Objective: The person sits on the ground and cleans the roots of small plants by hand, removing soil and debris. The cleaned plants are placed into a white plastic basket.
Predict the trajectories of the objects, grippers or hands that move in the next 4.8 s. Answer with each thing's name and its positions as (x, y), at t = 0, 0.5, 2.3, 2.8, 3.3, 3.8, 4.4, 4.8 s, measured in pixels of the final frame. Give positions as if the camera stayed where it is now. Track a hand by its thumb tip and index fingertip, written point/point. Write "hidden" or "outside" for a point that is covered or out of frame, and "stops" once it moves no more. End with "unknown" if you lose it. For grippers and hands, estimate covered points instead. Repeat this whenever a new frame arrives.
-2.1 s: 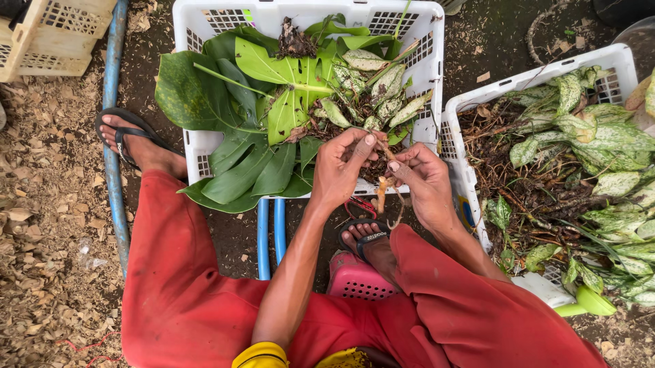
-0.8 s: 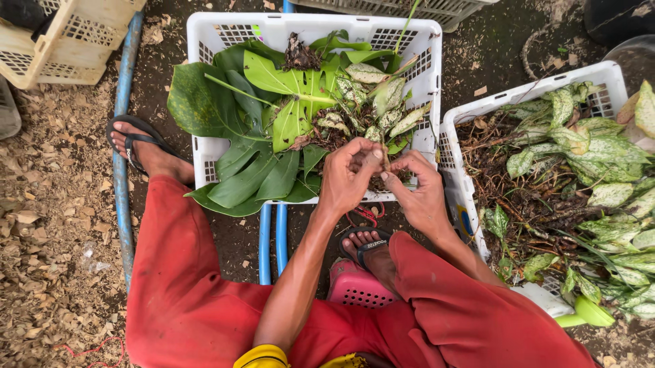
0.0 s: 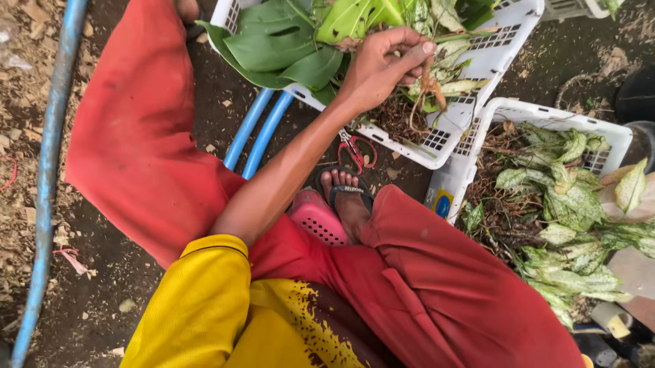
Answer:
small variegated plant with thin roots: hidden hidden hidden (588, 145) outside (460, 3) outside (463, 22)
left hand: (426, 49)/(430, 52) (427, 40)/(430, 40) (459, 1)/(461, 12) (456, 13)/(456, 11) (470, 39)/(474, 33) (453, 14)/(458, 9) (457, 1)/(459, 2) (468, 41)/(471, 35)
right hand: (421, 176)/(420, 160) (410, 182)/(413, 165) outside (552, 142)/(560, 138) (630, 109)/(646, 110) (469, 40)/(468, 36) (469, 44)/(475, 38) (457, 61)/(467, 64)

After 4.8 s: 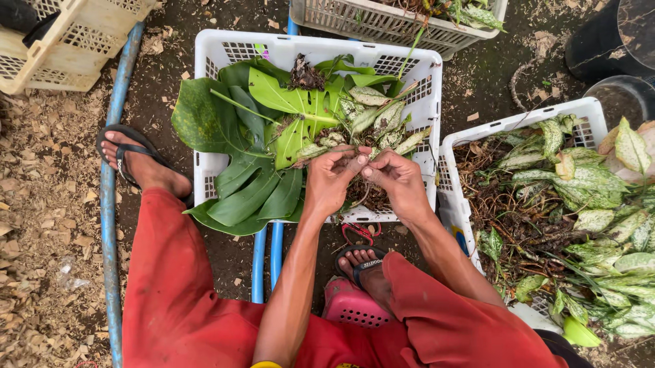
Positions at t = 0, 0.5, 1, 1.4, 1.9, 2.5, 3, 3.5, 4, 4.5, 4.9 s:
small variegated plant with thin roots: (355, 146) (361, 147) (361, 151) (355, 149) (362, 145) (363, 148) (365, 144) (361, 145) (363, 154) (380, 154) (380, 169)
left hand: (365, 159)/(367, 150) (361, 153)/(366, 149) (361, 153)/(364, 148) (355, 150)/(363, 143) (368, 157)/(370, 151) (370, 159)/(368, 153) (370, 164)/(367, 148) (363, 154)/(358, 158) (365, 159)/(366, 153) (376, 165)/(372, 160) (379, 169)/(376, 160)
right hand: (366, 172)/(374, 172) (377, 161)/(374, 160) (377, 167)/(375, 162) (372, 170)/(371, 167) (374, 171)/(377, 169) (374, 168)/(371, 167) (374, 170)/(380, 167) (373, 171)/(379, 168) (379, 166)/(374, 161) (383, 168)/(388, 151) (384, 166)/(385, 159)

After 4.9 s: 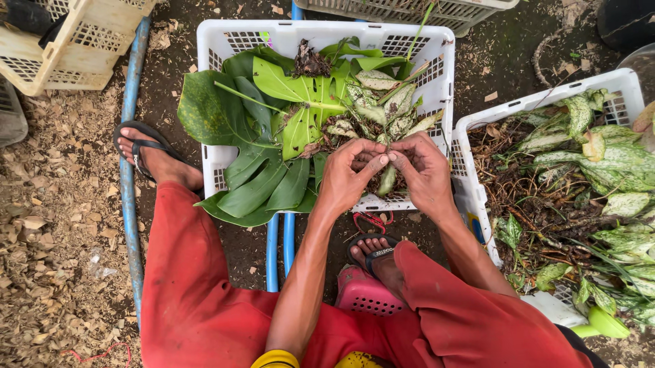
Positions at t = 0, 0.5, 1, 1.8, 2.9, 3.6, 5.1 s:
small variegated plant with thin roots: (388, 158) (390, 160) (397, 165) (369, 150) (369, 146) (372, 145) (384, 150)
left hand: (386, 159)/(383, 149) (386, 161)/(382, 153) (392, 156)/(384, 155) (360, 144)/(366, 145) (365, 141)/(368, 145) (363, 143)/(370, 146) (377, 152)/(376, 150)
right hand: (391, 155)/(393, 148) (395, 159)/(398, 161) (427, 127)/(425, 138) (377, 180)/(374, 178) (383, 174)/(382, 172) (391, 171)/(384, 170) (398, 164)/(379, 168)

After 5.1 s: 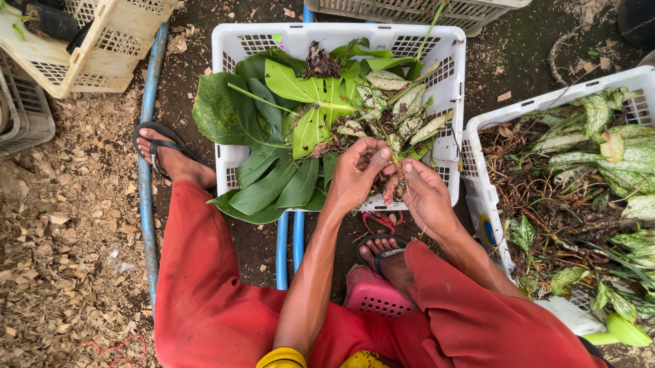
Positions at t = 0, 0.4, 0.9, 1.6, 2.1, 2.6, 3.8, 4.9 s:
right hand: (407, 165)/(388, 169) (403, 167)/(392, 169) (400, 169)/(390, 174) (396, 173)/(389, 173) (401, 170)/(384, 175) (397, 174)/(398, 164) (400, 175)/(398, 167) (406, 171)/(398, 168)

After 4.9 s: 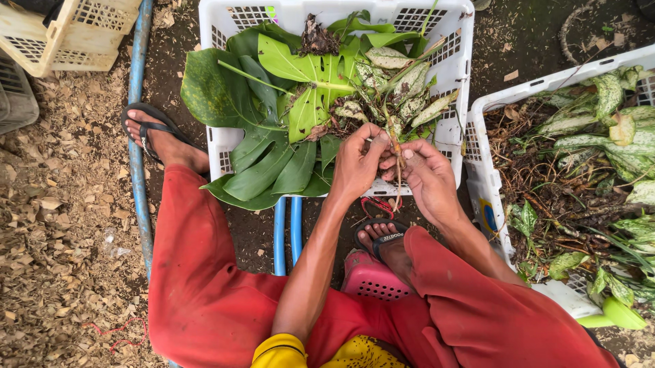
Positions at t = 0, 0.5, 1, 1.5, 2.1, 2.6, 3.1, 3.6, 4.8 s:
small variegated plant with thin roots: (394, 139) (394, 137) (395, 135) (397, 133) (398, 133) (402, 132) (400, 132) (403, 136) (449, 6)
left hand: (387, 136)/(386, 144) (387, 142)/(385, 144) (388, 143)/(388, 144) (391, 143)/(392, 143) (392, 143)/(390, 141) (397, 147)/(391, 143) (395, 146)/(394, 143) (393, 148)/(390, 147) (377, 126)/(382, 116)
right hand: (407, 153)/(399, 150) (402, 157)/(400, 150) (404, 156)/(398, 151) (414, 154)/(402, 150) (399, 161)/(397, 153) (401, 158)/(402, 148) (399, 157)/(402, 149) (406, 158)/(402, 145) (449, 21)/(445, 33)

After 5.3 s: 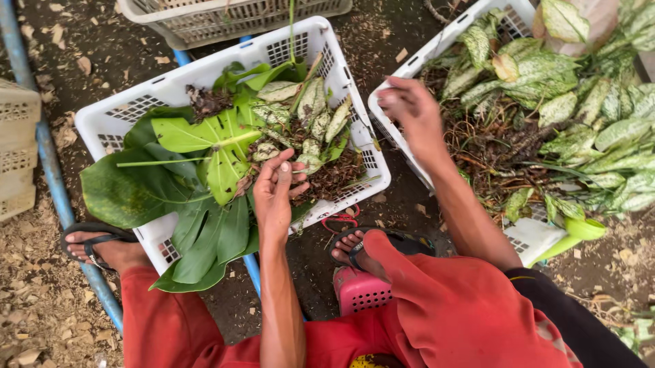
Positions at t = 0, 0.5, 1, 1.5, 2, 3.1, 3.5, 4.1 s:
small variegated plant with long brown stem: hidden hidden (480, 156) (558, 102) (300, 166) (299, 164) (293, 167) (304, 163)
left hand: (286, 164)/(291, 153) (291, 166)/(295, 154) (290, 168)/(296, 157) (304, 170)/(311, 159) (294, 173)/(296, 153) (283, 170)/(288, 163) (286, 166)/(286, 167) (301, 170)/(299, 168)
right hand: (388, 98)/(387, 80) (437, 106)/(435, 103) (473, 165)/(480, 162) (590, 104)/(602, 98) (326, 172)/(331, 161) (301, 170)/(298, 168) (299, 180)/(301, 172) (307, 175)/(310, 167)

